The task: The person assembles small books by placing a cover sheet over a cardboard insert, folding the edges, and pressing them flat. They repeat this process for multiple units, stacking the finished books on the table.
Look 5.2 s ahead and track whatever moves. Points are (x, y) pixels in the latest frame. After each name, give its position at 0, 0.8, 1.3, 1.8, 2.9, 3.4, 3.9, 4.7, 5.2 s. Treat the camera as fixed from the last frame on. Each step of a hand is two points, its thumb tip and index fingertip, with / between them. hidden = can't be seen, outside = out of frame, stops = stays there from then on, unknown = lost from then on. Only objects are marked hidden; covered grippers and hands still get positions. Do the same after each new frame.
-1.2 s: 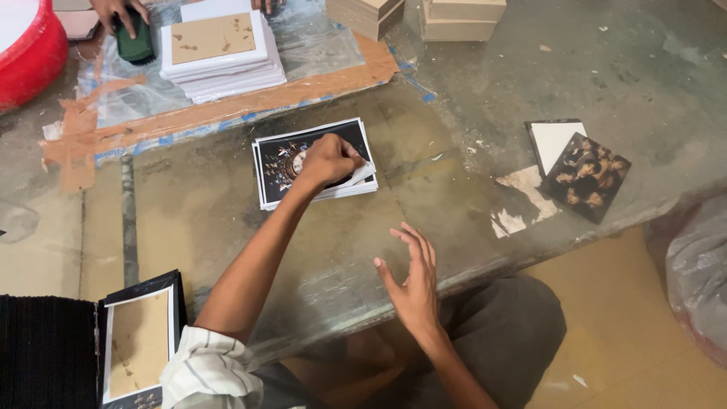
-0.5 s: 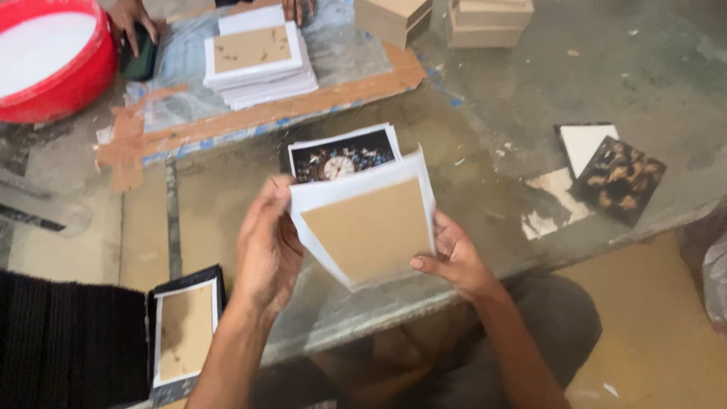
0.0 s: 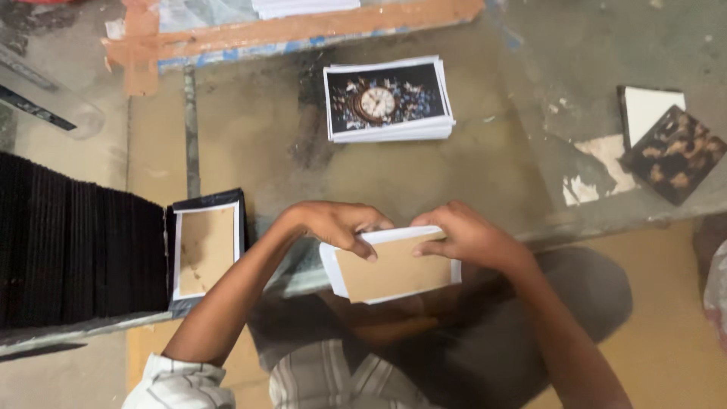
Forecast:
clock-print cover sheet with cardboard insert: (392, 266) (391, 204) (378, 223) (393, 208) (393, 213) (390, 217) (416, 214) (399, 237) (394, 245)
left hand: (373, 264)/(396, 252) (352, 195)/(357, 179) (374, 194)/(362, 182) (380, 198)/(362, 213) (374, 209)/(384, 196) (339, 201)/(328, 192) (386, 230)/(384, 236) (382, 189)/(391, 200) (379, 208)/(378, 189)
right hand: (417, 251)/(414, 224) (400, 209)/(412, 165) (381, 237)/(446, 169) (416, 225)/(487, 173) (422, 200)/(414, 188) (422, 228)/(457, 178) (439, 209)/(451, 173) (434, 196)/(428, 195) (416, 204)/(423, 196)

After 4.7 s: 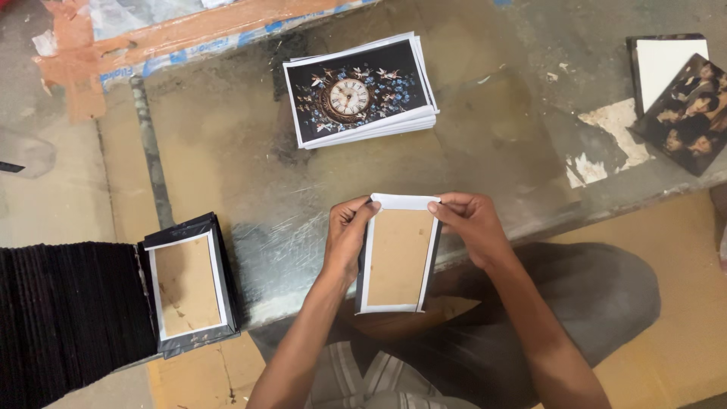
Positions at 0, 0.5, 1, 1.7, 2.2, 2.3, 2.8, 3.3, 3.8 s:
clock-print cover sheet with cardboard insert: (399, 252) (393, 263) (398, 271) (401, 277) (400, 279) (402, 271) (445, 221) (406, 226) (406, 240)
left hand: (377, 203)/(388, 214) (374, 226)/(372, 205) (375, 239)/(385, 224) (429, 141)/(436, 108) (436, 197)/(416, 185) (428, 225)/(408, 228) (388, 274)/(398, 238) (362, 188)/(387, 196) (370, 200)/(378, 206)
right hand: (434, 206)/(427, 204) (415, 216)/(422, 208) (404, 259)/(401, 217) (408, 260)/(455, 205) (405, 302)/(440, 212) (408, 295)/(444, 210) (458, 214)/(476, 180) (458, 185)/(439, 186) (446, 198)/(440, 196)

